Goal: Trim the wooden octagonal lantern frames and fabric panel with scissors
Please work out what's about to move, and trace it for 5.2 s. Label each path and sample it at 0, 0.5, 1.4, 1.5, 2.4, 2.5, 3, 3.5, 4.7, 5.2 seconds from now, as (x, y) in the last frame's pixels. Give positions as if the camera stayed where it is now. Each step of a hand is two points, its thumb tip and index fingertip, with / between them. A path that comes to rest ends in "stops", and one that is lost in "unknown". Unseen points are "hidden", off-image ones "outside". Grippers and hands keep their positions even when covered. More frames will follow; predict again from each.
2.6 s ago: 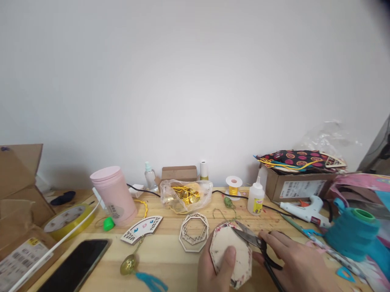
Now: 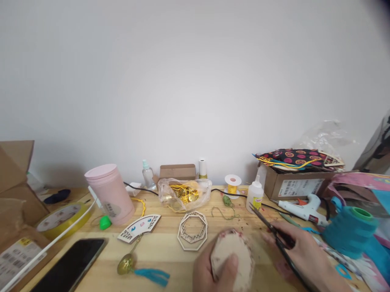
wooden octagonal panel with floral fabric edge: (229, 257) (229, 258) (232, 257) (226, 253) (242, 267) (244, 268) (247, 271) (244, 270) (242, 253) (218, 241)
black-handled scissors: (278, 241) (266, 252) (277, 246) (266, 251) (279, 250) (284, 253) (283, 258) (284, 248) (278, 248) (276, 245)
right hand: (262, 234)/(263, 236) (259, 252)/(257, 244) (260, 235)/(263, 241) (256, 246)/(257, 243) (258, 242)/(251, 229) (261, 244)/(252, 231) (260, 246)/(255, 240) (257, 242)/(254, 231) (252, 246)/(255, 237) (261, 240)/(258, 226)

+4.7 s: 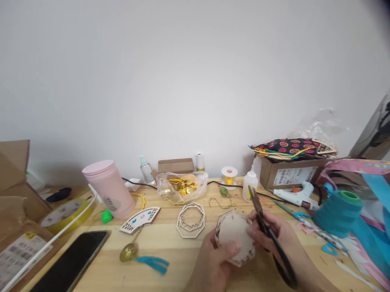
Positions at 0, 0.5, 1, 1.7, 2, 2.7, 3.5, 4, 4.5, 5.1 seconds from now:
wooden octagonal panel with floral fabric edge: (235, 238) (213, 229) (212, 231) (209, 230) (209, 230) (210, 229) (212, 228) (211, 229) (228, 240) (231, 235)
black-handled scissors: (269, 232) (268, 230) (259, 241) (257, 244) (257, 242) (255, 241) (254, 239) (256, 240) (276, 227) (271, 236)
left hand: (244, 245)/(241, 224) (223, 226)/(213, 211) (221, 228)/(211, 214) (219, 226)/(211, 215) (220, 227)/(211, 215) (221, 226)/(211, 215) (221, 225)/(210, 213) (224, 225)/(210, 210) (236, 237)/(232, 228) (242, 236)/(234, 224)
right hand: (245, 231)/(247, 224) (254, 227)/(251, 214) (252, 236)/(245, 223) (249, 236)/(248, 232) (248, 235)/(247, 232) (249, 234)/(249, 233) (248, 234)/(249, 234) (250, 235)/(250, 232) (252, 217)/(251, 223) (250, 229)/(247, 220)

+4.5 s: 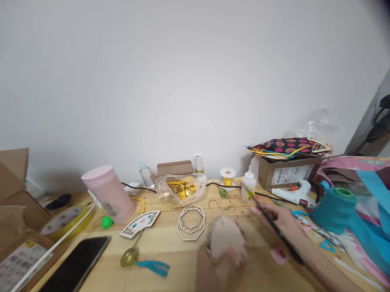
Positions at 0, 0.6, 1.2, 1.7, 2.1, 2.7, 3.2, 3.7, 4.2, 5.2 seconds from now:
wooden octagonal panel with floral fabric edge: (227, 242) (230, 237) (235, 246) (226, 235) (211, 226) (209, 227) (229, 245) (234, 250) (229, 250) (245, 262)
black-handled scissors: (274, 227) (269, 236) (268, 234) (267, 233) (259, 237) (258, 239) (272, 229) (260, 238) (256, 244) (266, 233)
left hand: (235, 238)/(231, 229) (240, 237)/(233, 225) (249, 250)/(239, 231) (231, 230)/(228, 228) (218, 221)/(213, 214) (217, 222)/(212, 215) (234, 237)/(234, 236) (234, 235)/(229, 225) (228, 234)/(225, 228) (243, 255)/(238, 242)
right hand: (251, 218)/(250, 223) (248, 230)/(245, 221) (248, 230)/(248, 216) (248, 230)/(246, 221) (251, 240)/(244, 221) (248, 234)/(248, 225) (256, 219)/(259, 212) (258, 234)/(246, 223) (258, 242)/(244, 235) (257, 224)/(248, 217)

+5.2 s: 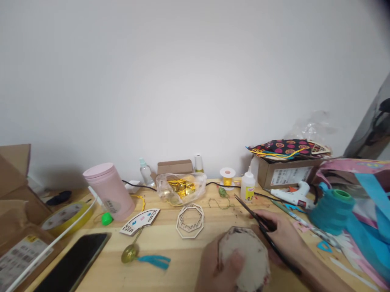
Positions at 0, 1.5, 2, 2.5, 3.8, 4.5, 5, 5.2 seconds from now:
wooden octagonal panel with floral fabric edge: (244, 259) (234, 242) (235, 242) (238, 235) (212, 220) (229, 229) (215, 222) (224, 232)
black-handled scissors: (265, 232) (268, 232) (268, 232) (274, 229) (268, 236) (267, 237) (269, 237) (274, 226)
left hand: (243, 252)/(237, 239) (215, 227)/(219, 225) (220, 224)/(228, 225) (222, 223)/(228, 225) (207, 215)/(209, 206) (227, 225)/(227, 212) (212, 217)/(211, 207) (222, 221)/(223, 214)
right hand: (256, 223)/(247, 216) (248, 234)/(246, 221) (247, 233)/(246, 220) (251, 224)/(247, 214) (248, 233)/(243, 214) (246, 236)/(240, 214) (248, 236)/(243, 221) (251, 218)/(249, 207)

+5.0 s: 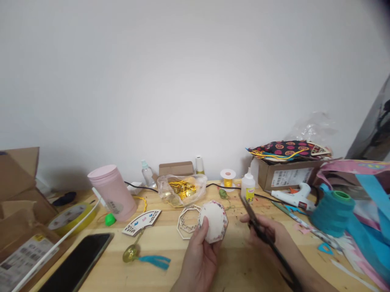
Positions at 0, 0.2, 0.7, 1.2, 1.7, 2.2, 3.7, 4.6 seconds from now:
wooden octagonal panel with floral fabric edge: (213, 222) (223, 232) (235, 237) (234, 253) (232, 257) (217, 241) (219, 252) (232, 263)
black-handled scissors: (266, 238) (271, 227) (269, 229) (265, 235) (265, 240) (259, 239) (256, 245) (257, 235)
left hand: (211, 217)/(210, 208) (220, 222)/(222, 215) (235, 238)/(234, 217) (237, 241)/(235, 231) (232, 244)/(228, 231) (219, 225)/(219, 223) (222, 237)/(220, 233) (230, 248)/(228, 242)
right hand: (245, 236)/(242, 221) (249, 218)/(248, 208) (246, 222)/(247, 211) (256, 234)/(249, 216) (264, 235)/(251, 228) (252, 235)/(250, 231) (257, 237)/(249, 239) (258, 231)/(248, 228)

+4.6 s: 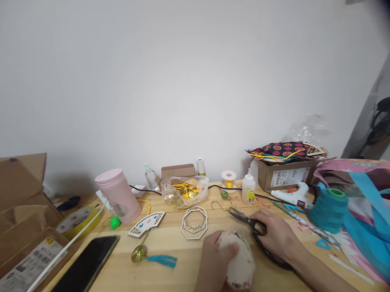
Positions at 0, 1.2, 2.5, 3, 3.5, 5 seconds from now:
wooden octagonal panel with floral fabric edge: (236, 260) (236, 260) hidden hidden hidden (223, 241)
black-handled scissors: (258, 234) (260, 233) hidden hidden (283, 234) (283, 234)

